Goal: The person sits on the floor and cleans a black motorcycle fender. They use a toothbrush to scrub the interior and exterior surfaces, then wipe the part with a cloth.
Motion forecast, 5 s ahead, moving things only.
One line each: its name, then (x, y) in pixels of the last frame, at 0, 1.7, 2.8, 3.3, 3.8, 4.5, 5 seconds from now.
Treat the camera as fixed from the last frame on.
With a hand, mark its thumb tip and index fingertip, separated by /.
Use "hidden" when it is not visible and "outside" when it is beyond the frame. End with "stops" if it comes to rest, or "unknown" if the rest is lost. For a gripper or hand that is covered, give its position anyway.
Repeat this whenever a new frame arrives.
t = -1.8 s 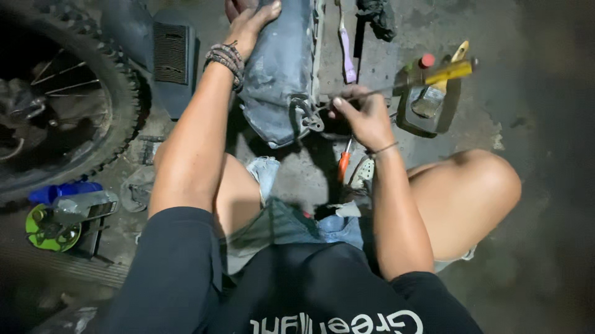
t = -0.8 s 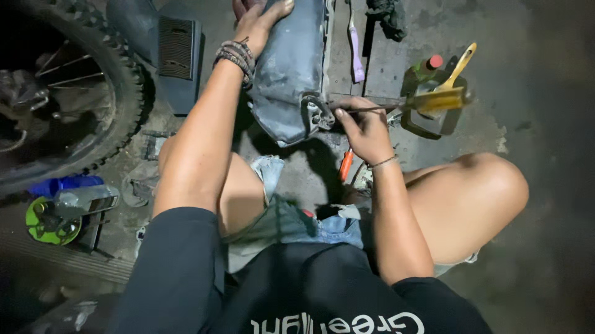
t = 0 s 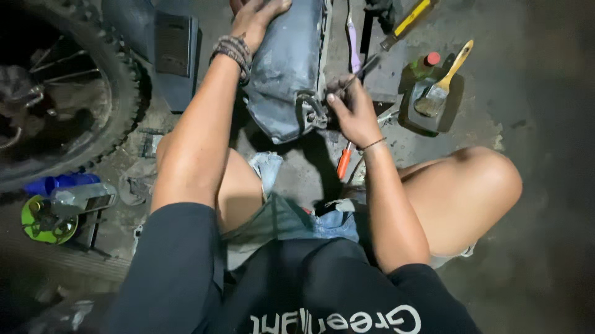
black plastic motorcycle housing (fender): (286, 65) (291, 68) (290, 54) (293, 56) (291, 55) (290, 49) (293, 43)
yellow-handled screwdriver: (384, 46) (398, 145) (362, 161) (368, 159) (371, 154) (350, 168) (369, 151)
left hand: (280, 7)/outside (290, 10)/outside (291, 7)/outside (294, 6)/outside (288, 5)/outside stops
right hand: (330, 94)/(333, 86) (345, 126)/(340, 123) (326, 131)/(321, 128) (329, 128)/(324, 128) (329, 128)/(326, 131) (325, 130)/(321, 126) (336, 126)/(331, 122)

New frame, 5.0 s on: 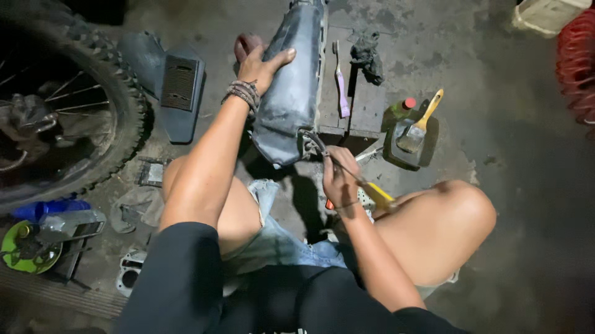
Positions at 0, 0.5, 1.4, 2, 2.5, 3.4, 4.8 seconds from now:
black plastic motorcycle housing (fender): (290, 85) (285, 96) (287, 97) (286, 97) (285, 96) (285, 96) (280, 93)
yellow-handled screwdriver: (357, 178) (361, 190) (359, 181) (354, 177) (380, 159) (357, 179) (375, 165)
left hand: (290, 53)/(266, 44) (285, 54)/(270, 46) (287, 56)/(275, 34) (287, 57)/(270, 36) (287, 57)/(270, 42) (285, 53)/(273, 44) (271, 55)/(271, 50)
right hand: (327, 155)/(323, 152) (329, 158)/(325, 156) (326, 155)/(321, 159) (321, 154)/(319, 153) (331, 151)/(326, 149) (327, 149)/(320, 144) (330, 135)/(325, 131)

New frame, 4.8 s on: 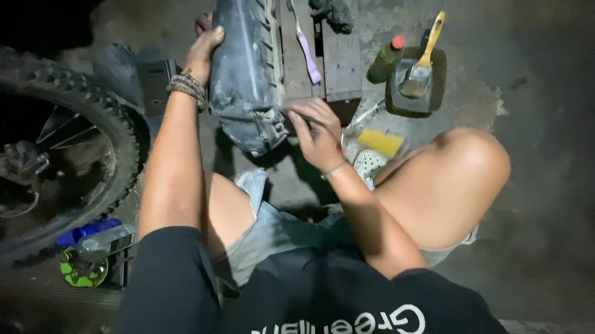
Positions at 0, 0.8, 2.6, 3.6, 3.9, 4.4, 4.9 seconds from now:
black plastic motorcycle housing (fender): (246, 72) (247, 70) (257, 72) (196, 93) (168, 89) (142, 93) (153, 101)
yellow-handled screwdriver: (350, 134) (353, 136) (377, 71) (301, 131) (304, 137) (284, 167) (266, 155)
left hand: (221, 33)/(223, 27) (217, 39)/(227, 35) (210, 4)/(204, 18) (145, 67)/(150, 61) (117, 59)/(129, 78) (121, 78)/(118, 91) (189, 93)/(155, 92)
right hand: (291, 112)/(285, 109) (306, 108)/(301, 101) (320, 67)/(314, 71) (309, 151)/(307, 149) (320, 158)/(321, 155) (309, 168)/(311, 167) (276, 152)/(274, 143)

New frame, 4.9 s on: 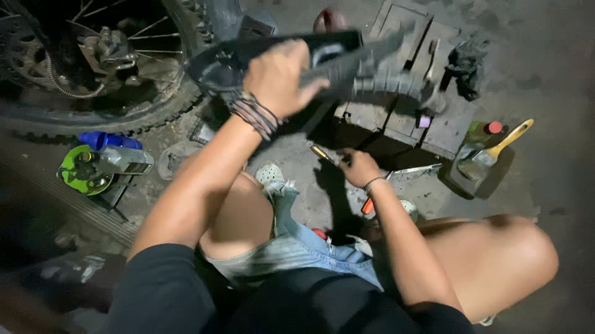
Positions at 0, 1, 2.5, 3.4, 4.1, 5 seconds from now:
black plastic motorcycle housing (fender): (293, 70) (311, 73) outside outside outside (386, 27)
yellow-handled screwdriver: (333, 162) (336, 164) (359, 167) stops
left hand: (327, 80)/(300, 63) (339, 91)/(328, 81) (289, 70)/(280, 76) (276, 14)/(292, 21) (280, 25)/(303, 20) (323, 62)/(321, 45)
right hand: (338, 163)/(337, 153) (335, 171)/(335, 165) (389, 120)/(403, 127) (374, 115)/(384, 124) (339, 167)/(346, 147) (394, 86)/(415, 66)

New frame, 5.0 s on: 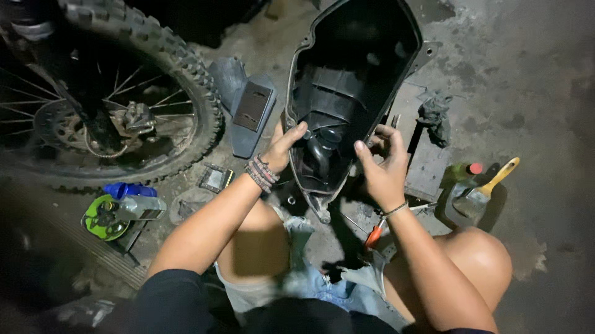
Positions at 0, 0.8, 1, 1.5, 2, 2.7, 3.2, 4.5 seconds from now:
black plastic motorcycle housing (fender): (349, 97) (339, 116) (343, 122) (361, 121) (358, 114) (363, 112) (367, 121) (365, 116)
purple and white toothbrush: (395, 126) (389, 145) (400, 141) (390, 88) (361, 98) (378, 77) (369, 86) (366, 104)
left hand: (301, 125)/(301, 110) (314, 116)/(316, 110) (308, 122)/(313, 115) (331, 113)/(328, 88) (331, 114)/(325, 86) (331, 114)/(328, 87) (334, 117)/(329, 90) (319, 135)/(325, 94)
right hand: (358, 143)/(375, 127) (383, 160)/(402, 154) (400, 155)/(414, 153) (414, 114)/(408, 89) (388, 110)/(369, 96) (400, 99)/(379, 86) (398, 102)/(379, 81) (384, 137)/(367, 111)

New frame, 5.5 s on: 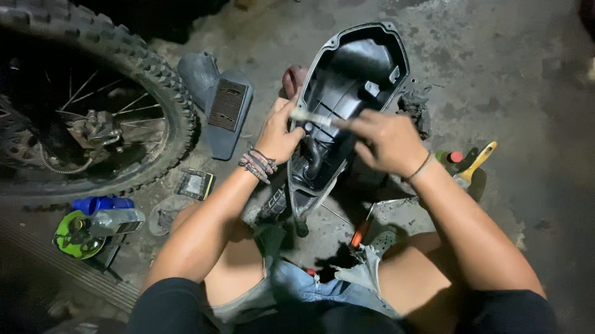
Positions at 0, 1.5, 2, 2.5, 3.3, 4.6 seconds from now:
black plastic motorcycle housing (fender): (342, 113) (342, 116) (341, 114) (340, 111) (335, 114) (327, 108)
purple and white toothbrush: (330, 122) (415, 48) (441, 58) (433, 107) (389, 148) (319, 101)
left hand: (299, 132)/(306, 101) (300, 128)/(302, 89) (300, 127)/(303, 91) (300, 125)/(306, 99) (294, 122)/(301, 98) (292, 126)/(290, 122)
right hand: (359, 144)/(352, 126) (428, 87)/(418, 55) (449, 86)/(440, 59) (452, 122)/(432, 102) (418, 153)/(397, 139) (346, 117)/(327, 103)

